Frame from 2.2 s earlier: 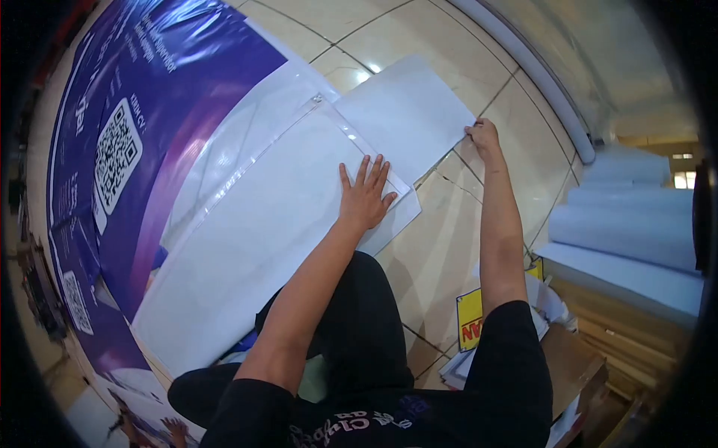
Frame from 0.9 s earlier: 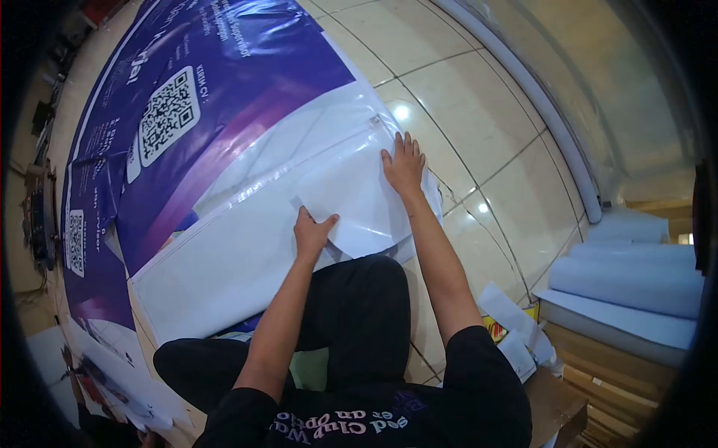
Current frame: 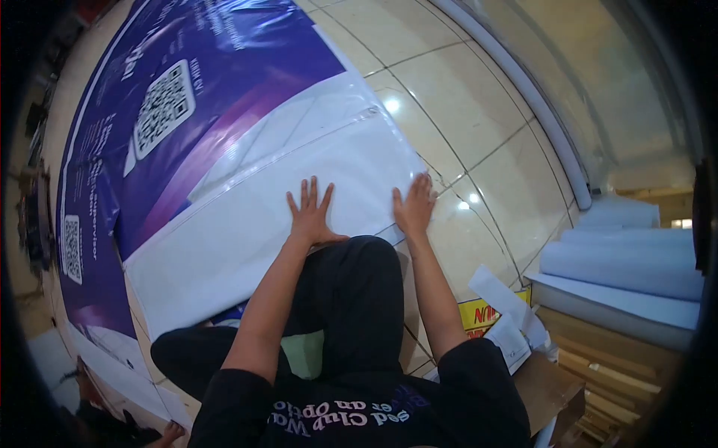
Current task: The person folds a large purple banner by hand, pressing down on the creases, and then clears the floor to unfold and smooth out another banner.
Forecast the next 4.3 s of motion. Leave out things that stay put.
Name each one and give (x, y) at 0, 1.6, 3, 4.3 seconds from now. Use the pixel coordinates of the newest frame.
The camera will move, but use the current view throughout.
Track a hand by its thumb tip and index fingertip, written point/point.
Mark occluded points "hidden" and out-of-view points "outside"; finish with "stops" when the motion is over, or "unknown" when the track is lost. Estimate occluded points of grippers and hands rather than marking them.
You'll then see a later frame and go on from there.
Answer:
large purple banner with white back: (260, 157) (191, 174) (173, 289) (191, 180)
left hand: (348, 239)/(330, 184) (141, 315)/(137, 313) (119, 368)/(114, 364) (126, 268)/(127, 270)
right hand: (397, 189)/(423, 173) (433, 161)/(436, 151) (491, 209)/(486, 204) (401, 125)/(409, 126)

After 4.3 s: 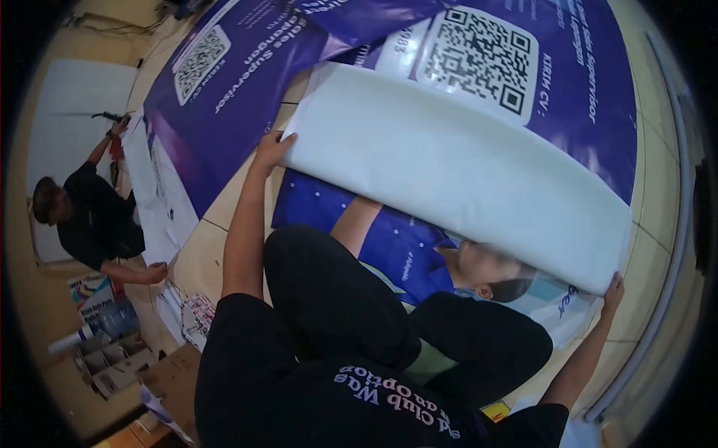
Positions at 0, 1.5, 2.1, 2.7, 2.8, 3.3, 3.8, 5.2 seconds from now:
large purple banner with white back: (471, 140) (507, 126) (499, 123) (521, 147) (524, 146) (504, 136) (554, 93) (521, 57)
left hand: (291, 136)/(287, 137) (290, 156)/(288, 161) (286, 171)/(283, 171) (285, 165)/(281, 170) (285, 158)/(281, 161) (226, 148)/(220, 144) (229, 72)/(224, 70) (347, 65)/(341, 71)
right hand: (617, 272)/(615, 272) (623, 264)/(618, 272) (614, 279)/(614, 287) (613, 287)/(612, 291) (616, 288)/(617, 290) (641, 302)/(646, 297) (677, 278)/(681, 265) (631, 199)/(628, 204)

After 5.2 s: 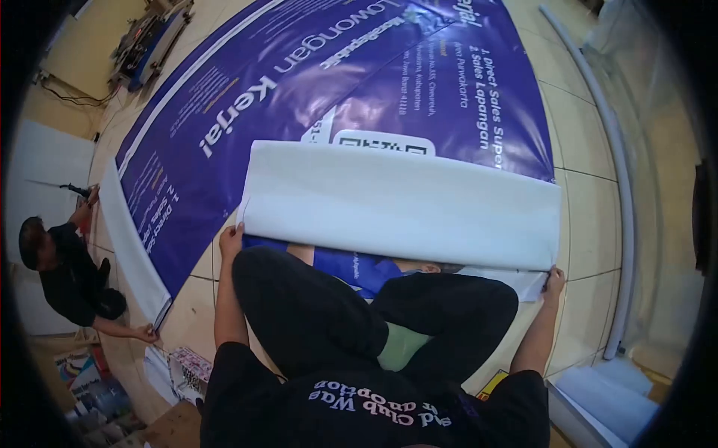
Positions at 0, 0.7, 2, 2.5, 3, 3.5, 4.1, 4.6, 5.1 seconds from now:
large purple banner with white back: (415, 174) (409, 234) (432, 131) (454, 123) (478, 104) (487, 58) (454, 61) (451, 61) (459, 67)
left hand: (241, 228)/(238, 232) (186, 238)/(180, 234) (283, 178)/(281, 175) (292, 166)/(288, 174) (244, 129)/(230, 131) (284, 52)/(281, 54) (316, 87)/(312, 86) (322, 94)/(317, 93) (323, 96)/(320, 103)
right hand: (555, 265)/(553, 269) (593, 303)/(597, 299) (568, 227)/(565, 226) (575, 216)/(573, 221) (615, 210)/(618, 207) (610, 128)/(608, 124) (566, 144)/(564, 146) (567, 156)/(569, 159) (572, 157)/(571, 160)

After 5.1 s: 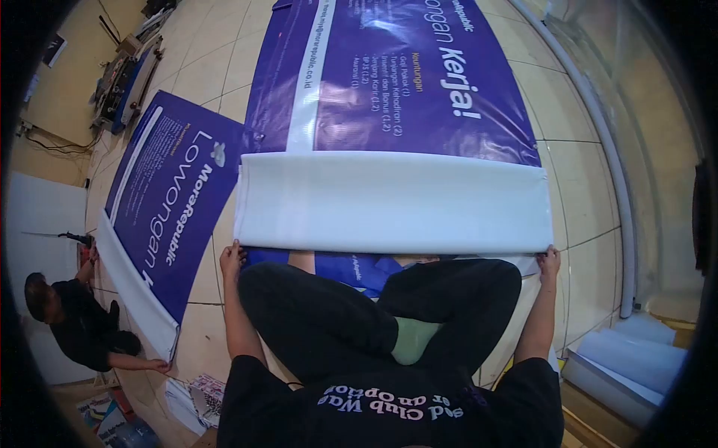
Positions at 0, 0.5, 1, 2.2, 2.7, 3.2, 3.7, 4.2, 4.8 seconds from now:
large purple banner with white back: (395, 166) (414, 136) (409, 139) (432, 64) (427, 94) (411, 84) (411, 90) (423, 60) (402, 83)
left hand: (238, 241)/(239, 245) (251, 212)/(248, 210) (252, 211)/(252, 213) (237, 113)/(231, 112) (264, 142)/(262, 143) (257, 153)/(255, 149) (273, 158)/(269, 159) (228, 126)/(217, 125) (258, 137)/(260, 142)
right hand: (551, 245)/(549, 247) (548, 217)/(551, 216) (550, 217)/(547, 220) (578, 129)/(577, 122) (541, 155)/(540, 157) (535, 147)/(535, 148) (549, 157)/(547, 160) (582, 137)/(581, 135) (536, 135)/(537, 139)

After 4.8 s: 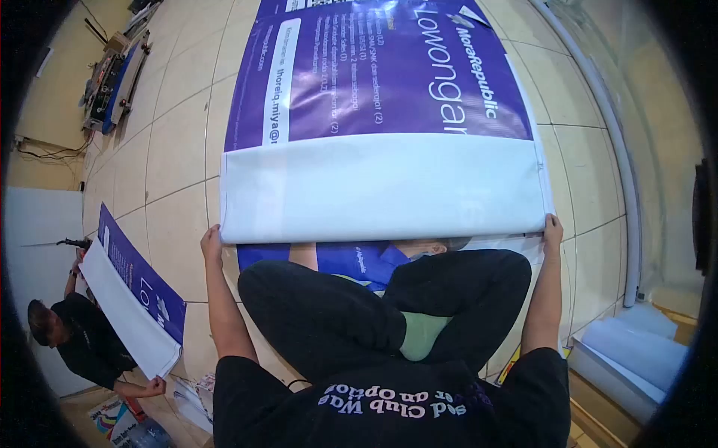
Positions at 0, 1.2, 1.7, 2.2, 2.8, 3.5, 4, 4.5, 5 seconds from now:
large purple banner with white back: (381, 151) (368, 199) (362, 158) (367, 160) (360, 165) (368, 183) (367, 173) (378, 173) (381, 178)
left hand: (215, 224)/(219, 226) (166, 234)/(161, 235) (169, 183)/(171, 184) (211, 231)/(209, 235) (153, 174)/(153, 172) (200, 233)/(198, 232) stops
right hand: (549, 212)/(549, 213) (588, 232)/(592, 228) (586, 171)/(584, 166) (551, 208)/(549, 214) (597, 159)/(593, 156) (523, 188)/(532, 179) (504, 111)/(526, 109) (530, 152)/(533, 162) (529, 182)/(540, 178)

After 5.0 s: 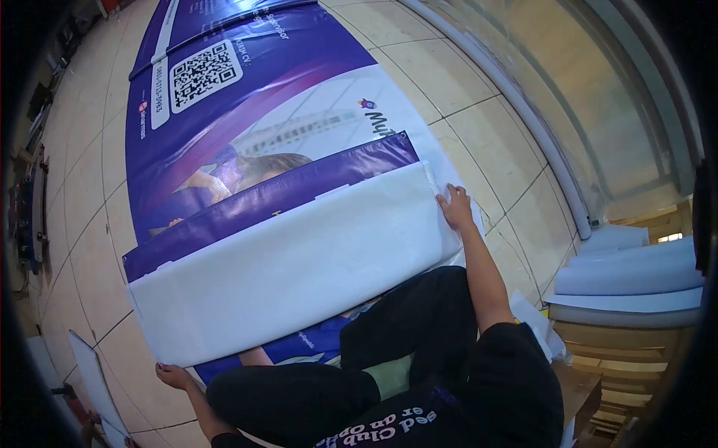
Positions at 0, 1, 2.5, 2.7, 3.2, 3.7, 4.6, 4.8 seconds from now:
large purple banner with white back: (297, 258) (245, 264) (285, 235) (281, 223) (327, 178) (277, 156) (255, 181) (248, 172)
left hand: (160, 365)/(157, 363) (90, 320)/(89, 318) (148, 325)/(153, 320) (152, 306)/(156, 302) (222, 179)/(223, 176) (276, 199)/(267, 194) (279, 306)/(266, 302) (273, 301)/(262, 301)
right hand: (442, 196)/(451, 186) (473, 127)/(469, 125) (436, 204)/(435, 201) (427, 213)/(431, 202) (462, 237)/(459, 235) (319, 270)/(312, 288) (361, 247)/(364, 238) (357, 246)/(362, 239)

